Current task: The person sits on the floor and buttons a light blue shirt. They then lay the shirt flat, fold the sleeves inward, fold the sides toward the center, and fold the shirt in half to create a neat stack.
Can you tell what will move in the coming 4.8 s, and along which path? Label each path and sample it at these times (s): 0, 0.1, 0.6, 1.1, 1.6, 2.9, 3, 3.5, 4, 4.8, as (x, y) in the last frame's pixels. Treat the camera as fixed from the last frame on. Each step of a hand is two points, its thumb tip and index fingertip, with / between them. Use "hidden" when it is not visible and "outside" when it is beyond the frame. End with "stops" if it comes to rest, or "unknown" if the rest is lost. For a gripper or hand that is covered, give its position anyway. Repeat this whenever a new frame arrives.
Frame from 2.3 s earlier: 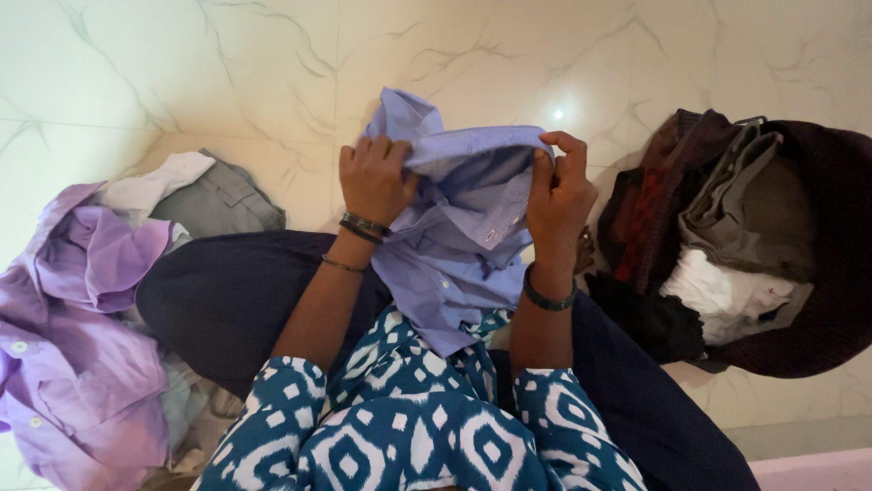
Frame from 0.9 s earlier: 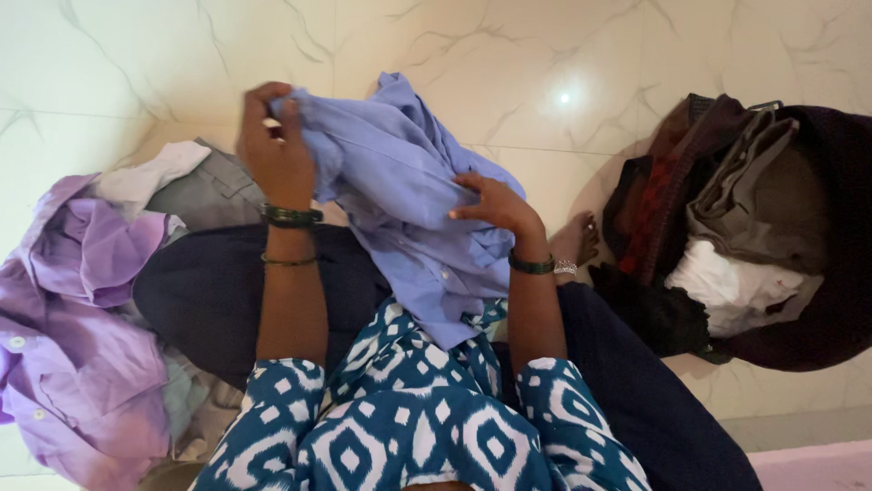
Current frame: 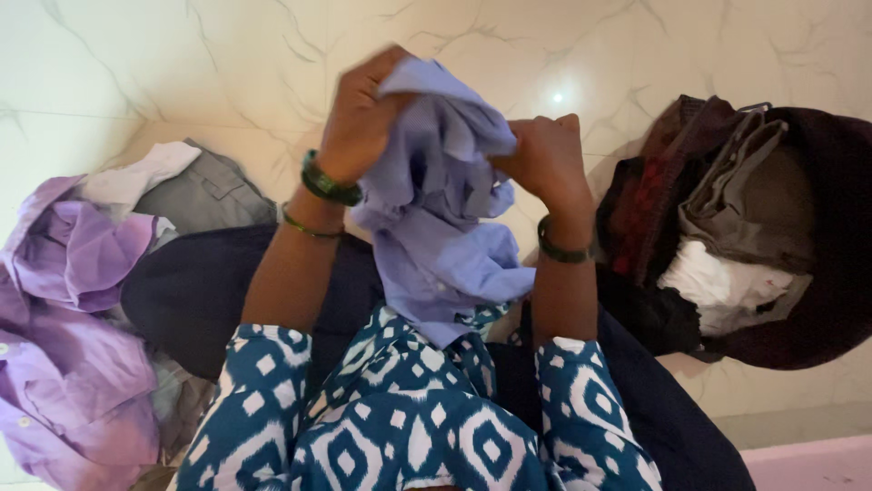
light blue button-up shirt: (439, 198) (441, 163) (388, 147) (386, 163) (395, 137) (390, 147) (395, 130) (401, 137) (416, 141) (414, 169)
left hand: (416, 94)/(423, 85) (352, 58)/(348, 30) (190, 62)/(130, 44) (293, 155)/(293, 151) (269, 159)/(247, 131) (264, 83)/(251, 77) (246, 54)/(232, 48) (192, 57)/(179, 55) (201, 65)/(190, 64) (382, 163)/(381, 153)
right hand: (494, 153)/(504, 153) (560, 92)/(559, 82) (459, 139)/(471, 90) (506, 221)/(501, 214) (539, 114)/(559, 106) (578, 54)/(571, 55) (616, 47)/(604, 43) (632, 101)/(656, 104) (644, 103)/(646, 95) (463, 217)/(459, 213)

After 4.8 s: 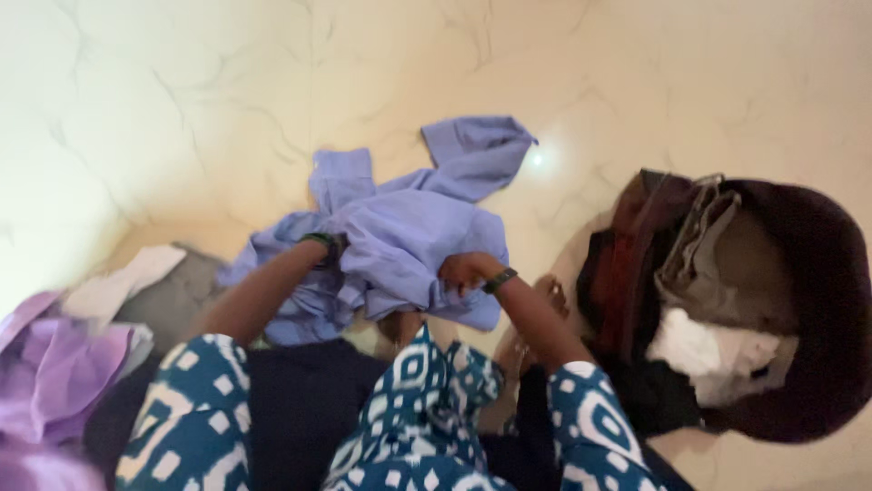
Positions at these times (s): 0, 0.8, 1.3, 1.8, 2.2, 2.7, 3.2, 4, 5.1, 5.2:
light blue button-up shirt: (395, 245) (401, 124) (367, 154) (689, 26) (393, 129) (392, 171) (395, 145) (372, 149) (368, 153) (381, 155)
left hand: (363, 242)/(363, 232) (285, 189)/(286, 189) (285, 181)/(285, 184) (315, 99)/(306, 109) (279, 212)/(283, 213) (283, 273)/(287, 264) (277, 147)/(272, 139) (203, 174)/(190, 177) (359, 268)/(383, 253) (340, 254)/(350, 247)
right hand: (446, 289)/(442, 284) (576, 211)/(579, 213) (508, 186)/(490, 197) (782, 40)/outside (580, 229)/(577, 222) (574, 275)/(580, 276) (572, 212)/(573, 212) (460, 238)/(472, 209) (454, 180)/(446, 172) (426, 185)/(440, 170)

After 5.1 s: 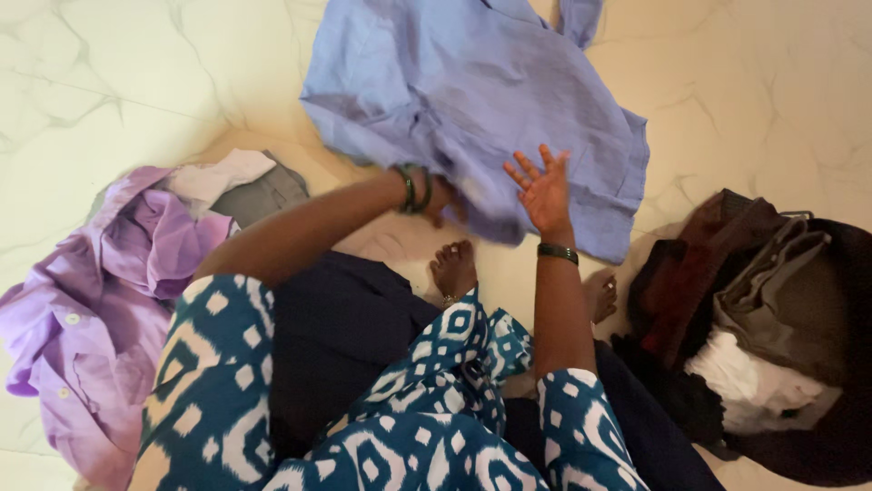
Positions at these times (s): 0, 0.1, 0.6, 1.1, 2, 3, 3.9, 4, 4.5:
light blue button-up shirt: (477, 109) (483, 115) (491, 119) (478, 109) (484, 129) (478, 118) (478, 125) (477, 121) (479, 128)
left hand: (436, 223)/(461, 215) (415, 205)/(424, 201) (341, 130)/(350, 119) (293, 90)/(305, 75) (306, 106)/(316, 88) (298, 109)/(305, 103) (291, 154)/(285, 149) (292, 152)/(282, 143) (368, 83)/(374, 54)
right hand: (556, 159)/(542, 149) (523, 158)/(536, 146) (513, 261)/(536, 212) (630, 217)/(633, 208) (589, 238)/(601, 249) (537, 199)/(561, 175) (531, 223)/(546, 191) (532, 222)/(545, 192) (670, 151)/(660, 147)

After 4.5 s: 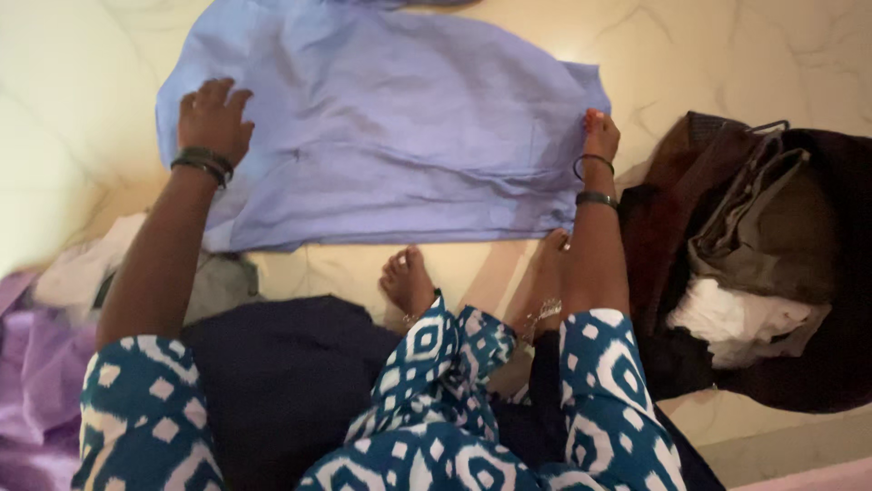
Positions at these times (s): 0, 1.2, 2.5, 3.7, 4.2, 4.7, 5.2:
light blue button-up shirt: (388, 136) (394, 130) (426, 106) (405, 148) (405, 144) (403, 157) (407, 141)
left hand: (250, 125)/(245, 92) (321, 64)/(306, 46) outside (309, 100)/(279, 65) (321, 157)/(327, 157) (308, 159)/(310, 152) (279, 137)/(283, 136)
right hand: (598, 104)/(588, 101) (555, 89)/(548, 95) outside/(672, 4) (513, 140)/(517, 122) (463, 123)/(458, 102) (407, 106)/(407, 78) (462, 173)/(471, 155)

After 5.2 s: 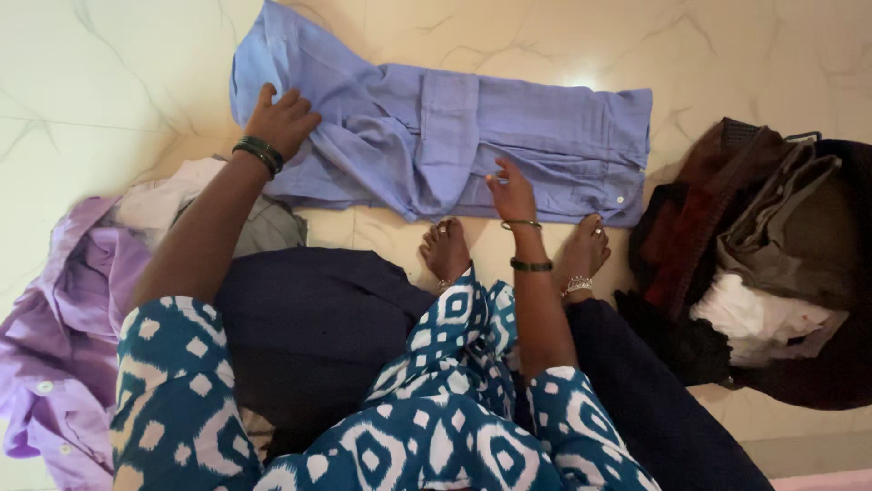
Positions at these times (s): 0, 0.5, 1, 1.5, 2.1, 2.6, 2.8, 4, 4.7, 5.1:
light blue button-up shirt: (436, 139) (438, 149) (436, 154) (427, 154) (431, 142) (449, 135) (434, 133) (430, 113) (413, 106) (428, 114)
left hand: (306, 122)/(311, 121) (303, 128)/(311, 126) (304, 133)/(313, 131) (288, 128)/(302, 126) (289, 98)/(293, 97) (286, 36)/(278, 39) (293, 41)/(278, 37) (285, 34)/outside (310, 40)/outside (425, 74)/(419, 58)
right hand: (488, 177)/(498, 160) (466, 117)/(459, 107) (450, 111)/(475, 111) (566, 168)/(577, 135) (669, 225)/(671, 213) (672, 117)/(672, 119) (642, 104)/(650, 109) (445, 117)/(464, 79) (555, 91)/(573, 82) (437, 80)/(448, 51)

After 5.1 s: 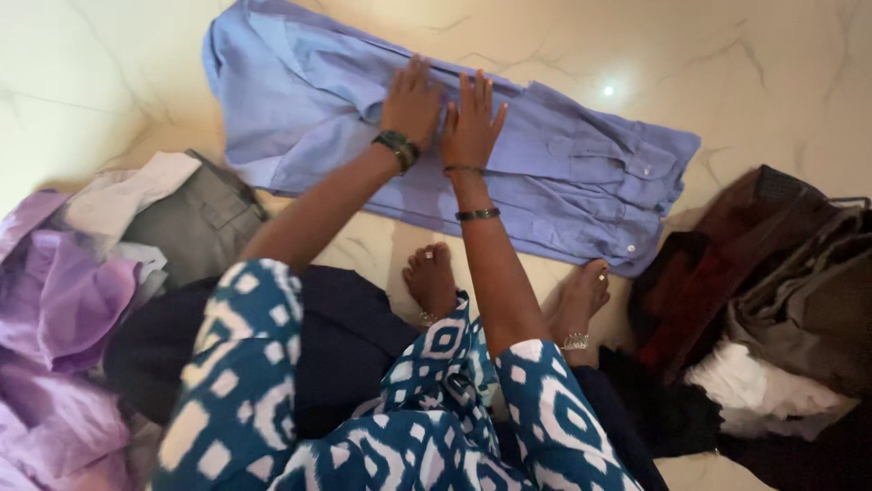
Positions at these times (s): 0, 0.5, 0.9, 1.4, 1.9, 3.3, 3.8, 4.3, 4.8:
light blue button-up shirt: (439, 143) (418, 136) (431, 140) (433, 136) (436, 135) (438, 153) (443, 152) (376, 105) (399, 117)
left hand: (441, 101)/(437, 81) (422, 157)/(433, 134) (421, 141)/(424, 135) (418, 151)/(423, 144) (415, 146)/(422, 141) (363, 97)/(347, 53) (461, 175)/(448, 133) (387, 141)/(379, 94) (452, 166)/(443, 122)
right hand: (453, 108)/(469, 79) (603, 166)/(644, 172) (643, 166)/(666, 167) (655, 156)/(674, 147) (678, 140)/(689, 138) (621, 172)/(658, 158) (642, 199)/(670, 213) (585, 193)/(612, 196) (582, 204)/(606, 209)

